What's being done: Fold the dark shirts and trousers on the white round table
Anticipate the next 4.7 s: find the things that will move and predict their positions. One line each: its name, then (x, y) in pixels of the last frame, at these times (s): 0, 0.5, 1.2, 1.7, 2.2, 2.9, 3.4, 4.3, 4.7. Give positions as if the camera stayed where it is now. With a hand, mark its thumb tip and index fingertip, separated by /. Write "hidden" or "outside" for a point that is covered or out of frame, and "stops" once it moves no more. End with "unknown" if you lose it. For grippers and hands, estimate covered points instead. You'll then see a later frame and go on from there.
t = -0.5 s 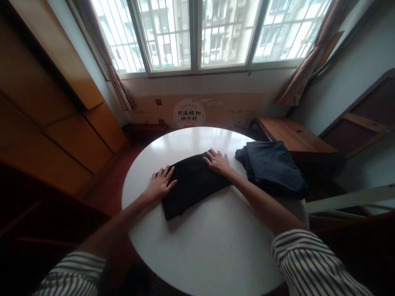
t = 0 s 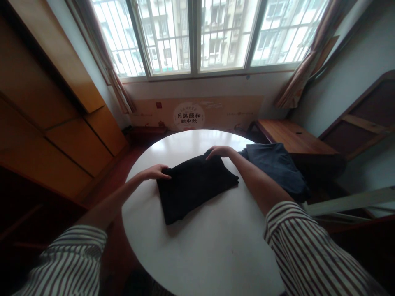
black garment: (194, 185) (198, 145) (204, 204) stops
left hand: (171, 178)/(170, 175) (162, 148)/(166, 144) (167, 194)/(170, 194) (169, 172)/(167, 172) (179, 170)/(180, 169) (195, 175)/(196, 174) (196, 173)/(198, 173) (190, 170)/(193, 170) (198, 179)/(201, 178)
right hand: (206, 160)/(206, 154) (231, 141)/(228, 136) (238, 197)/(237, 195) (235, 178)/(233, 169) (223, 188)/(223, 179) (233, 193)/(234, 194) (233, 179)/(230, 179) (222, 204)/(226, 187) (234, 227)/(240, 202)

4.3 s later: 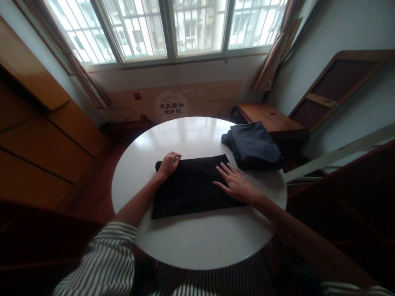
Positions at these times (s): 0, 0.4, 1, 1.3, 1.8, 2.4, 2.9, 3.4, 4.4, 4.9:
black garment: (197, 187) (196, 186) (200, 182) (199, 185) (199, 184) (201, 179) (201, 191) (199, 191) (203, 194) (204, 195)
left hand: (180, 157)/(182, 157) (189, 164)/(191, 163) (207, 197)/(206, 198) (198, 169)/(196, 159) (196, 169)/(191, 164) (188, 155)/(190, 152) (195, 161)/(192, 160) (192, 167)/(192, 159) (203, 170)/(208, 166) (195, 173)/(199, 167)
right hand: (213, 183)/(216, 167) (226, 200)/(229, 178) (221, 219)/(216, 218) (201, 214)/(193, 205) (197, 203)/(189, 194) (228, 187)/(209, 177) (233, 189)/(220, 175) (229, 201)/(214, 197) (218, 241)/(202, 213) (224, 187)/(227, 183)

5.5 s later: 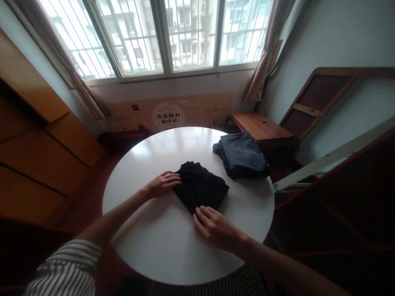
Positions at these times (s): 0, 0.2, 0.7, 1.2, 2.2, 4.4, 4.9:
black garment: (200, 189) (196, 188) (199, 191) (197, 190) (196, 189) (246, 150) (247, 154)
left hand: (174, 185)/(182, 183) (174, 184)/(181, 180) (188, 165)/(188, 167) (189, 163)/(190, 160) (169, 176)/(168, 179) (243, 159)/(236, 156) (241, 164)/(238, 157)
right hand: (198, 222)/(194, 216) (196, 210)/(196, 201) (216, 185)/(219, 177) (207, 187)/(204, 181) (197, 209)/(189, 191) (243, 137)/(247, 136) (225, 144)/(223, 136)

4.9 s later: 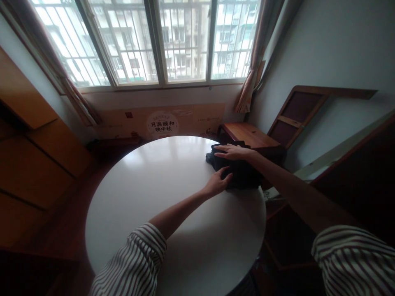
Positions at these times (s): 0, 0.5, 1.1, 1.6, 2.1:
left hand: (233, 175)/(230, 167) (250, 189)/(245, 169) (188, 188)/(185, 195) (175, 186)/(176, 189) (180, 201)/(178, 177)
right hand: (217, 154)/(215, 146) (214, 157)/(210, 155) (200, 170)/(199, 168) (197, 187)/(203, 194) (191, 201)/(191, 178)

